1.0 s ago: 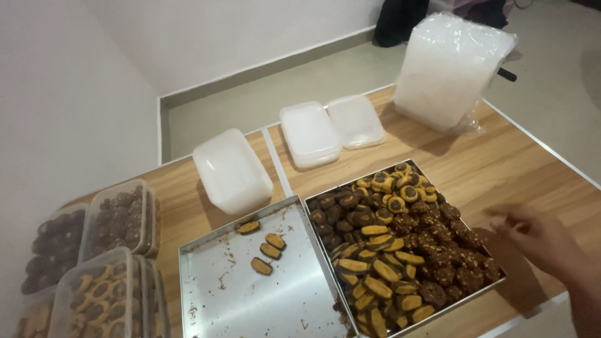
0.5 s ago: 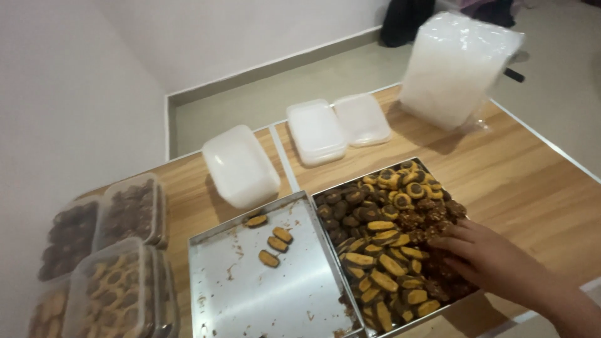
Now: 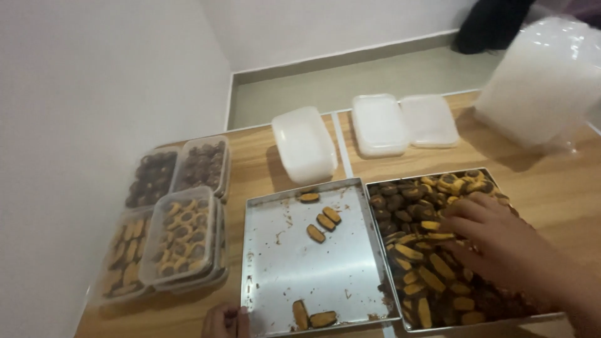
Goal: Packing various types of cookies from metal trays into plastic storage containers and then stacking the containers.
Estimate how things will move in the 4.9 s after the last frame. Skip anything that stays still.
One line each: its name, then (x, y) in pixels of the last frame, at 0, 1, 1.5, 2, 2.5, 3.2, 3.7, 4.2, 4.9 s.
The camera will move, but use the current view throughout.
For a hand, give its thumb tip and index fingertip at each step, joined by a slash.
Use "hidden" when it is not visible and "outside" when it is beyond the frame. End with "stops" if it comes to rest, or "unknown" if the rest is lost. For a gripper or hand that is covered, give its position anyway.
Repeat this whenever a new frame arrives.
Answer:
pair of oblong yellow chocolate-edged cookies: (329, 219) (330, 222) (346, 219) hidden hidden hidden hidden hidden hidden
oblong yellow chocolate-edged cookie: (316, 233) (316, 233) (316, 233) (319, 238) (349, 244) hidden hidden hidden hidden
oblong yellow chocolate-edged cookie: (300, 315) (300, 315) (300, 315) (300, 315) (300, 315) (300, 318) (301, 321) (301, 287) hidden
left hand: (243, 308)/(238, 310) (257, 307)/(254, 303) (254, 306)/(249, 301) (303, 250)/(320, 233) (349, 252)/(358, 245) (381, 269)/(384, 248) (283, 321)/(305, 314) (291, 294)/(296, 286) (423, 267)/(431, 250)
right hand: (447, 246)/(439, 233) (337, 227)/(336, 232) (350, 232)/(341, 228) (426, 270)/(415, 258) (437, 277)/(420, 264) (453, 268)/(441, 256) (394, 319)/(380, 315) (465, 275)/(451, 258) (507, 289)/(492, 272)

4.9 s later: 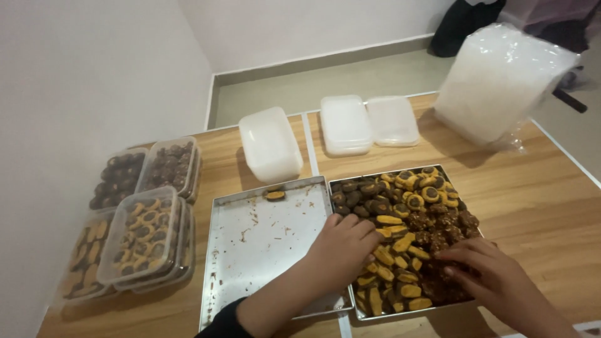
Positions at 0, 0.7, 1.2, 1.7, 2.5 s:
oblong yellow chocolate-edged cookie: (284, 312) (289, 313) (279, 305) (282, 281) (375, 247)
oblong yellow chocolate-edged cookie: (275, 195) (275, 195) (269, 197) (308, 211) hidden
left hand: (371, 254)/(379, 238) (283, 314)/(283, 311) (273, 310)/(276, 303) (286, 288)/(277, 281) (369, 253)/(369, 237)
right hand: (448, 272)/(436, 257) (302, 200)/(286, 197) (284, 207)/(267, 202) (303, 216)/(311, 215) (418, 253)/(412, 243)

